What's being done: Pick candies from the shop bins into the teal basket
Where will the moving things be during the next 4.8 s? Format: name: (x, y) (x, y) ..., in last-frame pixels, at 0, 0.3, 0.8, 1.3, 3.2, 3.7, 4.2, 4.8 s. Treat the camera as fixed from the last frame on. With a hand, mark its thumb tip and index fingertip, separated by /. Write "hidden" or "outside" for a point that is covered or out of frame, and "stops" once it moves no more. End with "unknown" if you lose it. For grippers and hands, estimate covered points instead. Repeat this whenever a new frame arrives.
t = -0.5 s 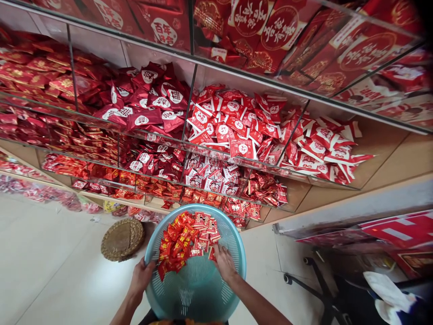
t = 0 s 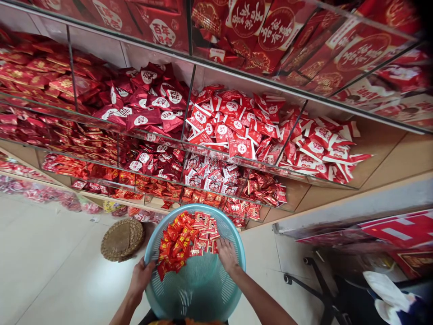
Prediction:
right hand: (222, 247)/(216, 241) (223, 247)/(218, 240) (220, 252)/(216, 246) (219, 260)/(213, 251) (200, 270)/(193, 262) (212, 265)/(207, 256) unknown

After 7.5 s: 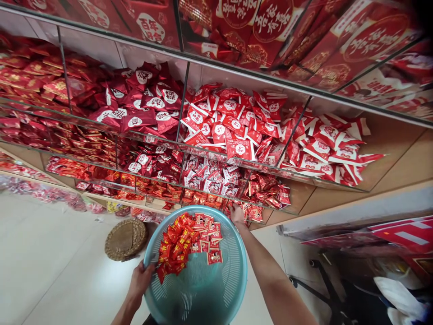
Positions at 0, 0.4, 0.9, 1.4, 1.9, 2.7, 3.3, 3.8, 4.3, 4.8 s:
red and white candy packet: hidden (240, 223) (214, 260) (213, 253) (217, 255) (220, 247) (220, 246) (220, 246) (220, 246) hidden
red and white candy packet: hidden hidden hidden hidden hidden hidden hidden hidden (234, 230) (222, 249)
right hand: (230, 206)/(229, 207) (243, 220)/(241, 225) (215, 259)/(216, 264) (213, 256)/(213, 258) (217, 255)/(218, 259) (220, 246)/(222, 251) (232, 210)/(233, 209) (229, 206)/(232, 210) (236, 227)/(237, 229) (221, 245)/(224, 254)

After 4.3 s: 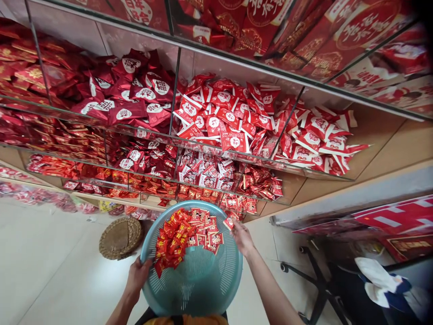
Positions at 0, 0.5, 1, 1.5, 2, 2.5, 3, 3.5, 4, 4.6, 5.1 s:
red and white candy packet: (229, 223) (218, 241) (216, 239) (215, 238) (215, 238) (215, 238) (215, 238) hidden hidden hidden hidden
red and white candy packet: hidden hidden hidden hidden hidden hidden (240, 214) (221, 225) (223, 238) (220, 235) (219, 231)
right hand: (232, 220)/(232, 222) (217, 238)/(220, 247) (217, 235)/(221, 241) (225, 236)/(230, 237) (236, 204)/(234, 199) (236, 205)/(233, 201) (239, 207)/(239, 211) (224, 229)/(226, 233) (224, 242)/(227, 249) (223, 236)/(224, 243) (221, 233)/(222, 240)

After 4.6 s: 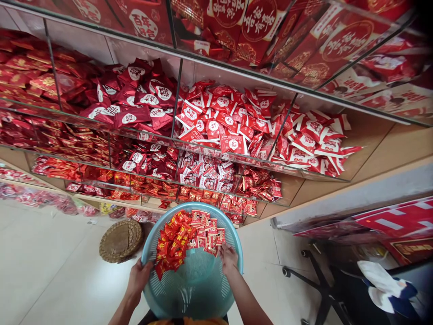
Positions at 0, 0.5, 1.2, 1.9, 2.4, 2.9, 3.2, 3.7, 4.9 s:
red and white candy packet: hidden hidden hidden hidden (231, 215) (207, 218) (206, 218) (206, 219) hidden
red and white candy packet: hidden hidden hidden hidden hidden hidden hidden (246, 216) (219, 226)
right hand: (223, 237)/(224, 245) (221, 234)/(223, 242) (233, 209)/(231, 205) (233, 204)/(237, 207) (225, 214)/(225, 212) (208, 220)/(205, 211) (207, 218)/(205, 211) (246, 209)/(253, 208) (219, 231)/(221, 221)

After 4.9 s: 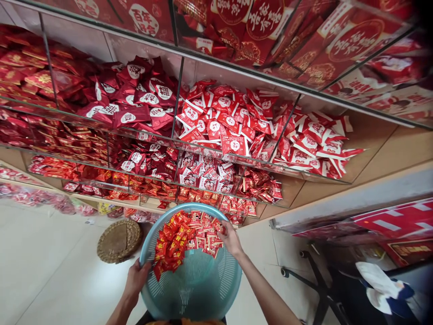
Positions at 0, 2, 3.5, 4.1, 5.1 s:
right hand: (219, 232)/(220, 222) (239, 209)/(243, 209) (230, 206)/(229, 203) (246, 205)/(243, 208) (225, 212)/(225, 214)

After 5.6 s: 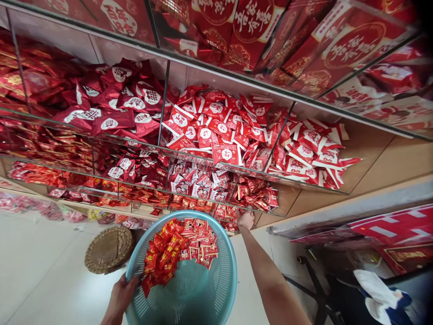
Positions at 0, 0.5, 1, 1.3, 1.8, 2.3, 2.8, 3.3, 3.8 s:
red and white candy packet: hidden (244, 217) (214, 235) stops
right hand: (238, 210)/(243, 209) (239, 218)/(244, 215) (217, 241)/(215, 233) (215, 240)/(212, 233) (223, 230)/(222, 227) (243, 217)/(248, 216) (241, 216)/(249, 215) (240, 217)/(247, 216) (229, 239)/(227, 240)

